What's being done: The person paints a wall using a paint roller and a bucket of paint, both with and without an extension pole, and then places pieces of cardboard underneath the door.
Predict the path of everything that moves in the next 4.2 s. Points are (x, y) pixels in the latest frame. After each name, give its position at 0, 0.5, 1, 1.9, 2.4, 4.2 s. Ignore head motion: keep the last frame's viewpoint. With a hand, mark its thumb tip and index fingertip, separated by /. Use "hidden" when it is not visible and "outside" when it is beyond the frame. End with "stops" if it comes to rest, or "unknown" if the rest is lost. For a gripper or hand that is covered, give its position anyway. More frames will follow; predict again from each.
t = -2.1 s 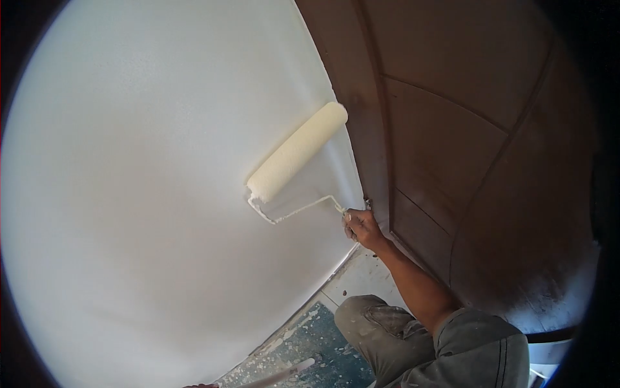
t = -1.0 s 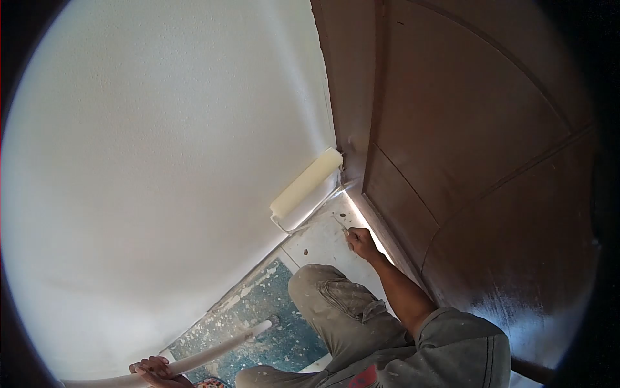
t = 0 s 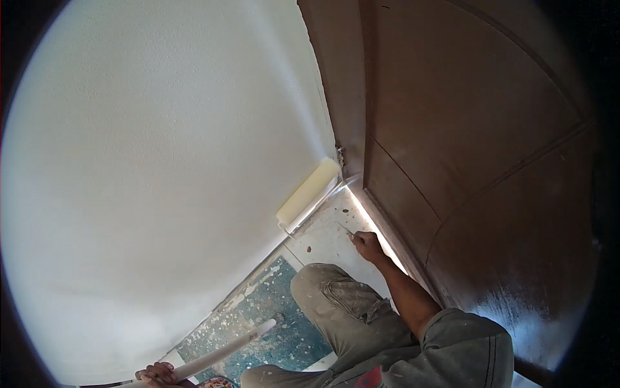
paint roller: (308, 192) (317, 205) (317, 203) (306, 188) (318, 202) (280, 143)
white extension pole: (186, 371) (186, 367) (194, 372) (209, 373) (215, 375) (245, 365)
left hand: (141, 377)/(159, 378) (140, 371)/(157, 373) (150, 382)/(165, 382) outside outside outside
right hand: (350, 237)/(358, 244) (353, 240)/(361, 249) (354, 241)/(362, 249) (347, 232)/(355, 241) (354, 241)/(359, 251) (335, 209)/(341, 221)

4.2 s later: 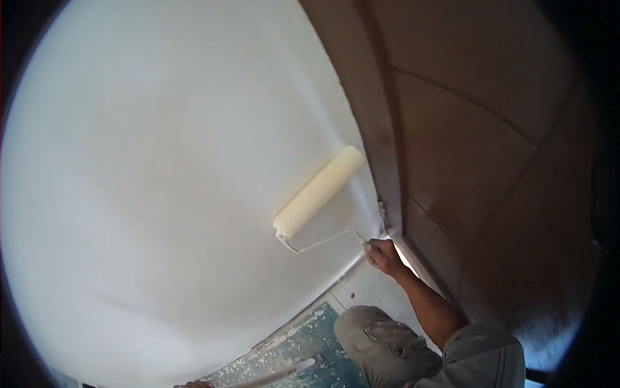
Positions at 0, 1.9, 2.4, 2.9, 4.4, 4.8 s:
paint roller: (318, 192) hidden hidden hidden (227, 345) (262, 382)
white extension pole: (266, 379) hidden hidden hidden outside hidden

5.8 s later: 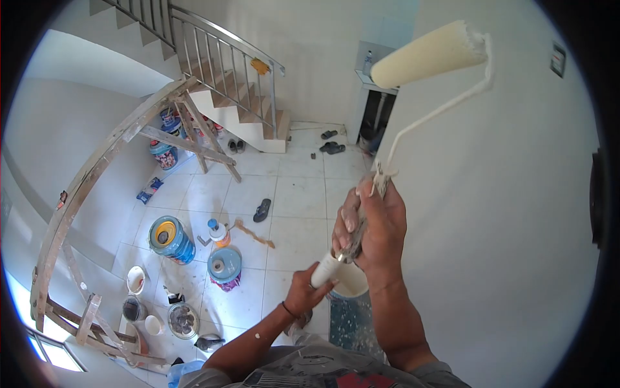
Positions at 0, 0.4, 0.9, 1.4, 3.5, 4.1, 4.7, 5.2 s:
paint roller: (430, 56) (375, 32) (360, 19) (348, 42) hidden hidden (265, 90) (265, 91)
white extension pole: (322, 276) (315, 201) (318, 134) (286, 151) (289, 181) (294, 174) (308, 165) (317, 177)
left hand: (336, 280)/(328, 270) (328, 203)/(321, 199) (322, 134)/(319, 136) (309, 138)/(307, 144) (263, 157)/(266, 158) (284, 157)/(284, 155) (305, 146)/(302, 150) (310, 154)/(308, 158)
right hand: (371, 182)/(363, 194) (338, 111)/(336, 118) (327, 82)/(328, 86) (315, 90)/(322, 96) outside outside outside outside

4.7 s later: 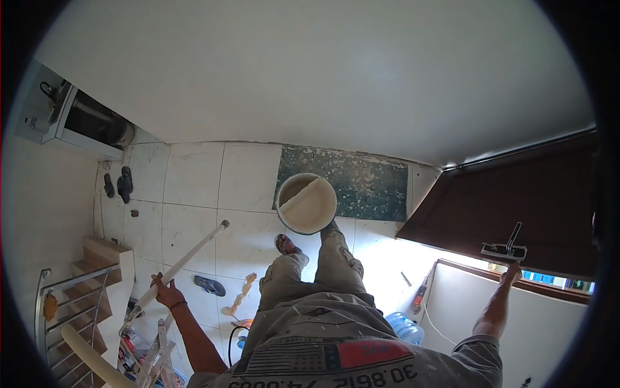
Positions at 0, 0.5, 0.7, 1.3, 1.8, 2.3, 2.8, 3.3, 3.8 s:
paint roller: (95, 360) (111, 386) outside hidden hidden hidden outside (281, 181) (261, 223)
white extension pole: (179, 265) (216, 258) (260, 237) (325, 247) (346, 276) (402, 265) (443, 274) (363, 273) (342, 260)
brown wooden door: (523, 209) (517, 207) (510, 198) (508, 199) (520, 185) (506, 168) (494, 168) (480, 169) (464, 171)
left hand: (152, 275)/(156, 274) (174, 277)/(176, 274) (215, 263)/(208, 263) (272, 284)/(259, 291) (298, 304)/(288, 311) (362, 302)/(358, 302) (411, 280)/(413, 282) (344, 255)/(341, 260) (327, 248)/(326, 253)
right hand: (521, 258)/(513, 266) (517, 253)/(511, 260) (517, 240)/(513, 247) (505, 230)/(503, 238) (502, 203)/(503, 212) (497, 166)/(499, 174) (492, 154)/(492, 160) (487, 163)/(491, 162) (489, 172)/(492, 172)

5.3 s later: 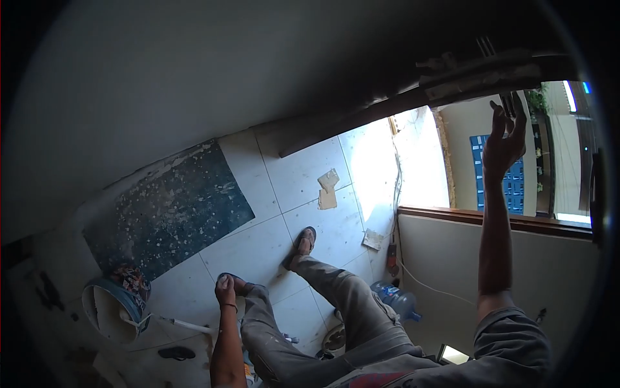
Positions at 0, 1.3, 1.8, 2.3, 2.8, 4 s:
brown wooden door: (446, 82) (346, 118) (345, 118) (343, 119) (345, 117) (349, 114)
cardboard piece: (328, 179) (330, 178) (323, 198) (302, 166) (288, 157) (302, 144)
cardboard piece: (327, 199) (327, 199) (327, 199) (297, 170) (282, 161) (296, 147)
left hand: (230, 277)/(224, 277) (321, 141)/(315, 128) (318, 139)/(312, 125) stops
right hand: (498, 107)/(512, 97) (337, 174)/(342, 172) (323, 201)/(338, 200) (314, 167)/(313, 168) (298, 163)/(297, 165) (296, 151)/(303, 149)

